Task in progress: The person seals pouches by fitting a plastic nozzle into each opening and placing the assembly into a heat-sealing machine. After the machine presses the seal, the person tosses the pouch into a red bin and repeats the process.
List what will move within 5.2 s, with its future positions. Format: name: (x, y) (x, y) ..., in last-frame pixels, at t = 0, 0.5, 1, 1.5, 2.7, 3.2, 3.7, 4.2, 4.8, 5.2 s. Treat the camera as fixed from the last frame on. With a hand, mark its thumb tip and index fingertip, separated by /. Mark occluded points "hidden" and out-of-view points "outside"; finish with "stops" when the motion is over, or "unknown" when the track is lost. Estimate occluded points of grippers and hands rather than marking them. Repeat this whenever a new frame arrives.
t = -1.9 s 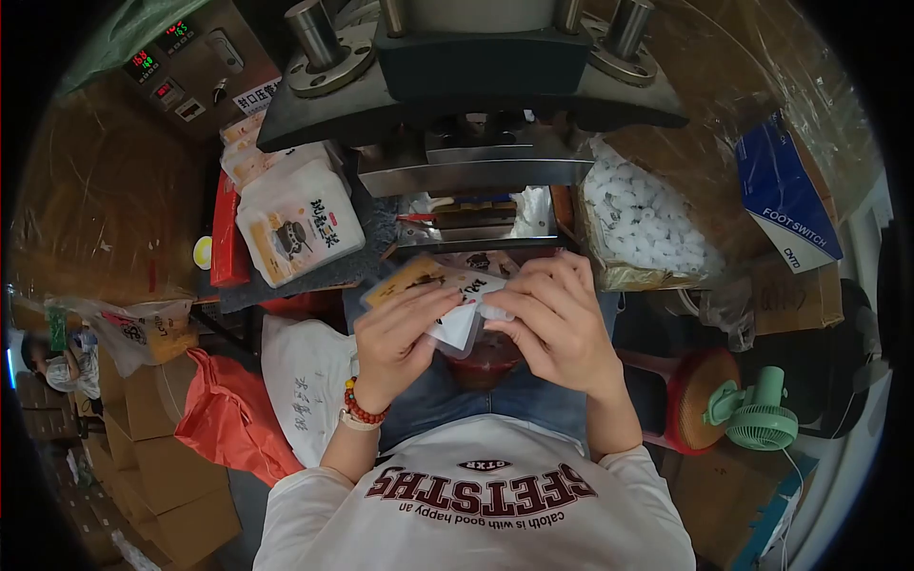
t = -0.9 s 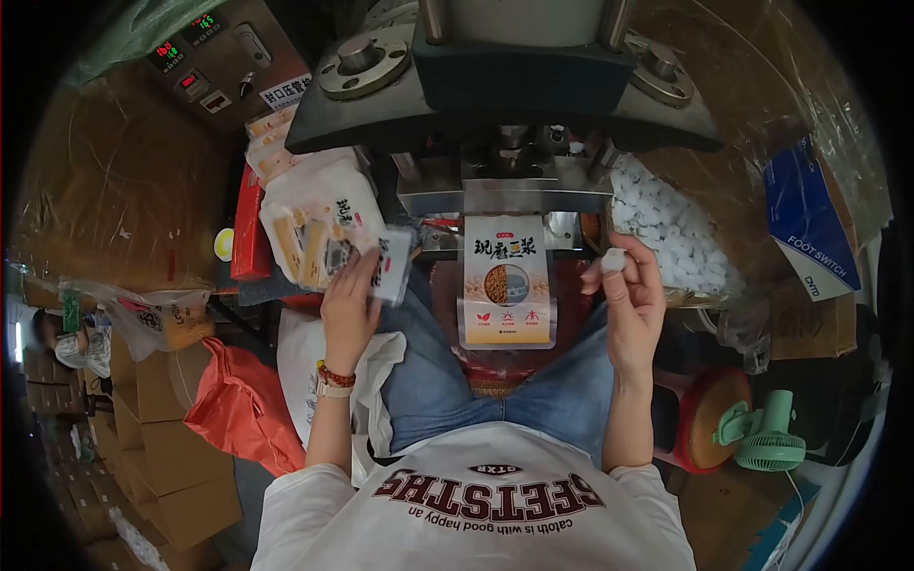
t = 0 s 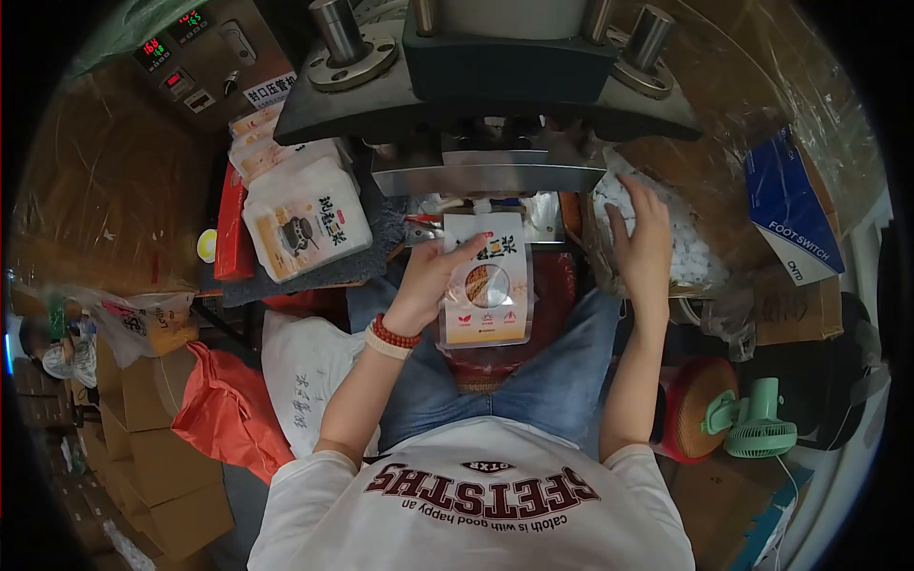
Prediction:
printed soy milk pouch: (486, 281) (473, 264) (473, 264) hidden hidden hidden hidden hidden hidden hidden
printed soy milk pouch: (306, 226) (322, 242) (399, 314) (463, 305) (486, 270) hidden hidden hidden hidden hidden
printed soy milk pouch: hidden hidden (305, 227) (305, 227) (370, 276) (488, 310) (487, 272) (487, 272) hidden hidden
printed soy milk pouch: hidden hidden hidden hidden (305, 227) (305, 227) (305, 227) (354, 279) (485, 299) (487, 270)
white plastic nozzle: hidden (619, 227) (460, 312) (499, 295) hidden hidden hidden hidden hidden hidden
white plastic nozzle: hidden hidden hidden hidden (526, 290) (491, 234) hidden hidden hidden hidden
white plastic nozzle: hidden hidden hidden hidden hidden hidden hidden (554, 286) (486, 222) hidden
left hand: (478, 238)/(487, 245) (371, 283)/(348, 237) (392, 339)/(426, 308) (447, 319)/(464, 293) (369, 310)/(386, 282) (483, 286)/(484, 290) (425, 236)/(387, 205) (359, 310)/(362, 285) (476, 275)/(482, 276) (458, 240)/(456, 237)
right hand: (619, 204)/(622, 180) (619, 235)/(624, 221) (481, 324)/(469, 302) (517, 314)/(507, 283) (509, 307)/(515, 275) (564, 250)/(580, 212) (619, 213)/(623, 198) (545, 294)/(554, 264) (589, 251)/(609, 214) (610, 223)/(611, 209)

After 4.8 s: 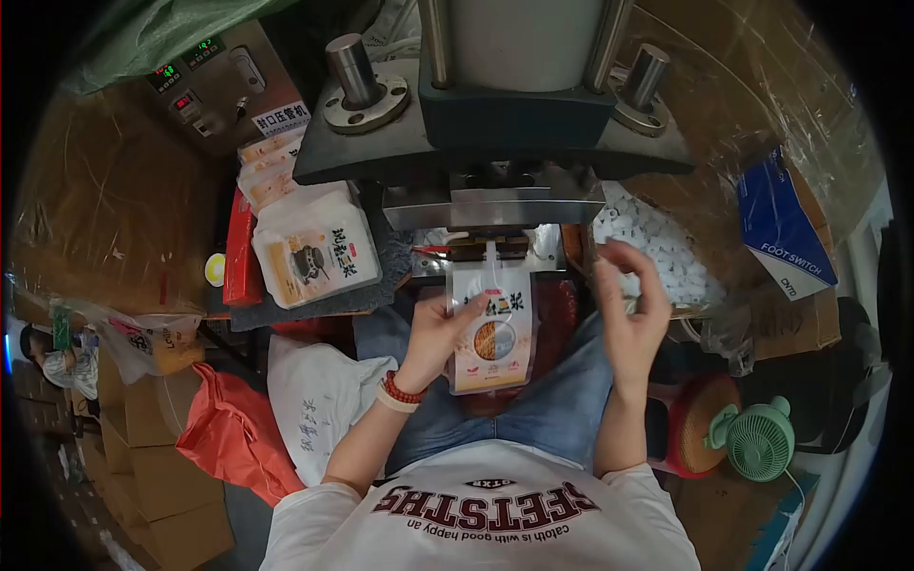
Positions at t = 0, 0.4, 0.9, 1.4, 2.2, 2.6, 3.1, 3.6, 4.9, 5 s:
printed soy milk pouch: (490, 327) (491, 300) (490, 303) hidden hidden hidden hidden hidden hidden hidden
printed soy milk pouch: (317, 257) (317, 257) (360, 308) (412, 324) (423, 318) (494, 306) (493, 283) (493, 283) hidden hidden
printed soy milk pouch: hidden hidden (314, 258) (314, 258) (314, 258) (314, 258) (314, 258) (395, 311) (490, 298) (490, 298)
printed soy milk pouch: hidden hidden hidden hidden hidden hidden hidden (313, 259) (335, 301) (348, 309)
white plastic nozzle: hidden hidden (617, 263) (535, 331) (487, 341) (490, 244) hidden hidden hidden hidden
white plastic nozzle: hidden hidden hidden hidden hidden hidden hidden hidden (615, 232) (604, 263)
left hand: (481, 304)/(486, 305) (464, 271)/(461, 268) (364, 337)/(374, 308) (414, 352)/(434, 325) (413, 353)/(445, 321) (486, 283)/(494, 290) (425, 263)/(379, 221) (393, 338)/(411, 309) (345, 337)/(354, 300) (353, 344)/(360, 315)
right hand: (589, 280)/(608, 244) (609, 250)/(610, 236) (619, 270)/(619, 253) (519, 346)/(523, 321) (493, 358)/(497, 325) (614, 258)/(625, 235) (611, 253)/(612, 243) (475, 340)/(465, 312) (623, 251)/(623, 222) (598, 273)/(593, 249)

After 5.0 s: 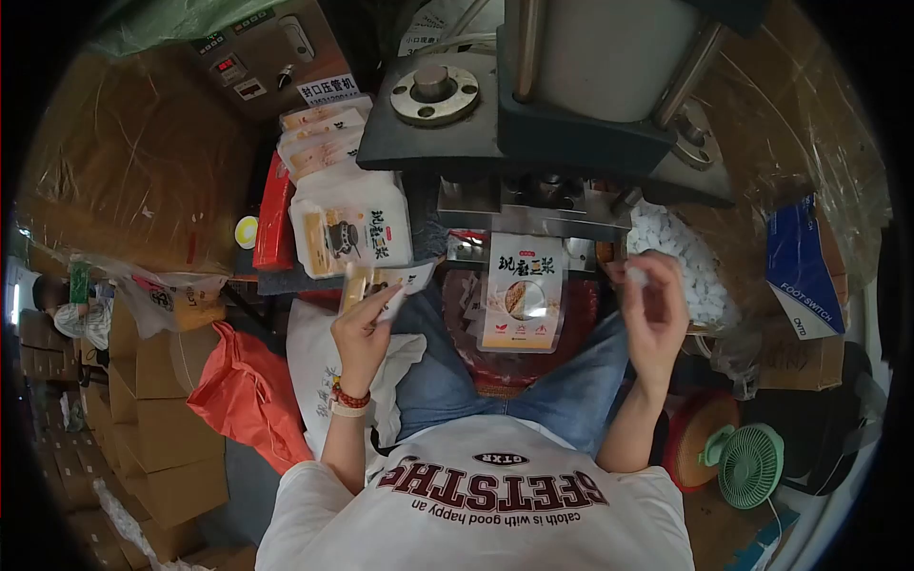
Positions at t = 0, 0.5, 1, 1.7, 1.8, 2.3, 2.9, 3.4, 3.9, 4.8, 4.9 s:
printed soy milk pouch: (384, 287) (482, 349) (524, 291) (524, 291) (524, 291) hidden hidden hidden hidden hidden hidden
printed soy milk pouch: (351, 234) (351, 234) (351, 234) (391, 287) (430, 299) (519, 320) (529, 289) (529, 289) hidden hidden hidden
printed soy milk pouch: hidden hidden hidden (353, 233) (353, 233) (353, 233) (356, 234) (440, 301) (473, 313) (533, 283) (533, 283)
white plastic nozzle: (636, 276) (517, 335) hidden hidden hidden hidden hidden hidden hidden hidden hidden
white plastic nozzle: hidden hidden hidden (627, 280) (560, 321) (533, 249) (534, 242) (536, 237) hidden hidden hidden
white plastic nozzle: hidden hidden hidden hidden hidden hidden hidden (596, 312) (525, 331) (530, 270) (530, 264)
left hand: (382, 319)/(393, 292) (482, 348)/(498, 330) (519, 262)/(524, 267) (385, 319)/(401, 291) (408, 325)/(428, 298) (514, 302)/(520, 304) (406, 261)/(387, 228) (427, 331)/(452, 306) (456, 339)/(489, 313) (448, 246)/(417, 213) (395, 269)/(383, 235)
right hand: (628, 284)/(628, 261) (523, 349)/(532, 330) (648, 256)/(658, 243) (615, 289)/(630, 263) (539, 334)/(553, 304) (592, 285)/(612, 255) (648, 273)/(654, 252) (598, 323)/(606, 300) (538, 352)/(541, 321) (645, 271)/(649, 260) (653, 277)/(655, 264)

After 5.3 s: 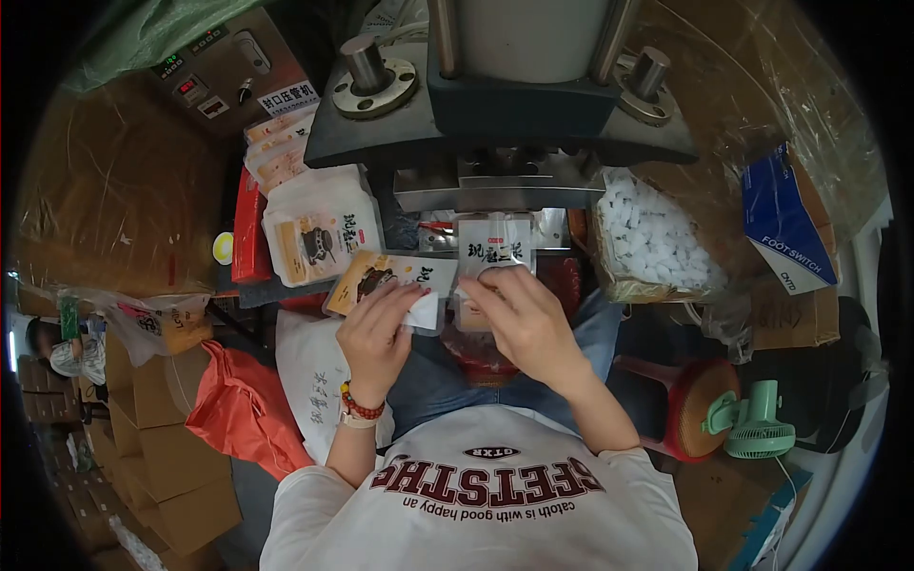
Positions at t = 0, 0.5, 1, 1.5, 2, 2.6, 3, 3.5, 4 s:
printed soy milk pouch: (393, 287) (493, 307) (496, 273) (496, 273) hidden hidden hidden hidden hidden
printed soy milk pouch: (323, 237) (323, 237) (323, 237) (393, 290) (495, 304) (496, 269) (496, 269) hidden hidden
printed soy milk pouch: hidden hidden hidden (321, 239) (321, 239) (321, 239) (383, 285) (492, 311) (481, 275)
white plastic nozzle: (463, 291) (498, 241) hidden hidden hidden hidden hidden hidden hidden
white plastic nozzle: hidden hidden hidden (508, 296) (511, 265) hidden hidden hidden hidden
white plastic nozzle: hidden hidden hidden hidden hidden (638, 225) (513, 297) (499, 245) hidden
left hand: (398, 320)/(416, 290) (486, 277)/(489, 288) (432, 244)/(394, 214) (382, 318)/(398, 286) (490, 314)/(490, 310) (419, 253)/(373, 212) (376, 317)/(392, 283) (491, 291)/(495, 299) (483, 255)/(482, 258)
right hand: (486, 312)/(472, 283) (586, 254)/(601, 221) (617, 245)/(618, 230) (505, 313)/(508, 284) (521, 285)/(528, 249) (626, 236)/(630, 231) (501, 319)/(505, 286) (538, 280)/(558, 236) (619, 241)/(621, 227)

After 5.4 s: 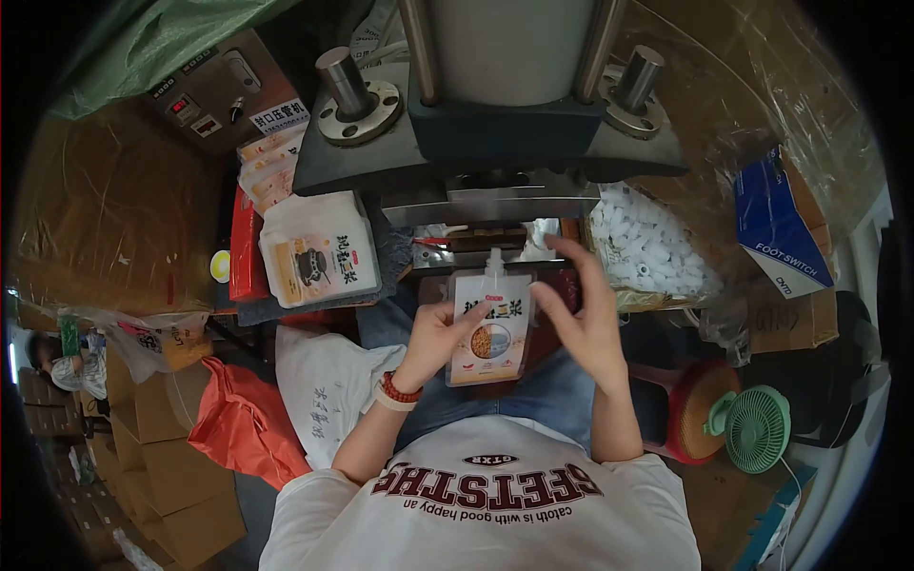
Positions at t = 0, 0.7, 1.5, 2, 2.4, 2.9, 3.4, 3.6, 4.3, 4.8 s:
printed soy milk pouch: (490, 330) (493, 291) hidden hidden hidden hidden hidden hidden hidden hidden
printed soy milk pouch: (320, 261) (321, 267) (443, 347) (470, 318) (488, 304) (477, 281) (477, 281) hidden hidden hidden
printed soy milk pouch: hidden hidden (318, 262) (318, 262) (318, 262) (311, 258) (390, 302) (405, 317) (489, 293) (486, 284)
printed soy milk pouch: hidden hidden hidden hidden hidden hidden (315, 264) (315, 264) (315, 264) (342, 292)
white plastic nozzle: hidden hidden (486, 338) (507, 304) (489, 237) hidden hidden hidden hidden hidden
white plastic nozzle: hidden hidden hidden hidden hidden (629, 238) (461, 314) (466, 322) hidden hidden
left hand: (482, 310)/(486, 315) (383, 308)/(346, 255) (442, 347)/(458, 325) (483, 321)/(485, 303) (490, 278)/(495, 286) (404, 276)/(354, 237) (392, 333)/(410, 305) (412, 350)/(435, 321) (481, 255)/(488, 255) (355, 326)/(366, 293)
right hand: (544, 283)/(555, 244) (613, 245)/(613, 225) (491, 340)/(494, 282) (510, 307)/(527, 251) (615, 251)/(622, 230) (621, 236)/(631, 227) (472, 321)/(471, 301) (477, 345)/(475, 319) (607, 237)/(611, 225) (571, 264)/(574, 234)

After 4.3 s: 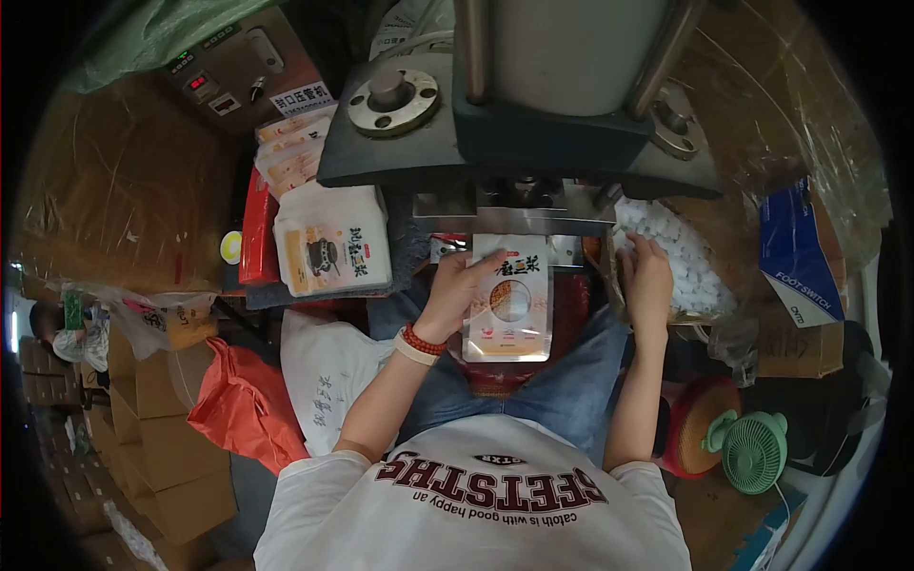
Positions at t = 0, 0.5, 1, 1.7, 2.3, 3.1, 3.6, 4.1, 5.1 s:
printed soy milk pouch: (334, 253) (357, 285) (465, 339) (506, 291) (506, 291) hidden hidden hidden hidden
printed soy milk pouch: hidden hidden hidden hidden hidden hidden hidden (305, 228) (452, 333)
stack of printed pouches: (333, 240) (333, 240) (333, 240) (333, 240) (336, 244) (305, 202) (305, 208) (286, 218) (322, 218)
white plastic nozzle: hidden (598, 264) (491, 317) (502, 275) (511, 239) hidden hidden hidden hidden
white plastic nozzle: hidden hidden hidden hidden (492, 332) (455, 372) (416, 382) (441, 401) (490, 332)
left hand: (501, 256)/(507, 256) (367, 319)/(381, 285) (452, 336)/(470, 318) (465, 259)/(447, 239) (371, 300)/(382, 272) (381, 228)/(341, 169) (375, 200)/(333, 153) (350, 243)/(319, 209) (437, 348)/(456, 325)
right hand: (627, 248)/(633, 236) (594, 275)/(599, 245) (515, 343)/(488, 308) (627, 261)/(629, 243) (507, 354)/(501, 317) (457, 381)/(452, 352) (417, 391)/(412, 368) (443, 413)/(436, 390) (509, 356)/(491, 340)

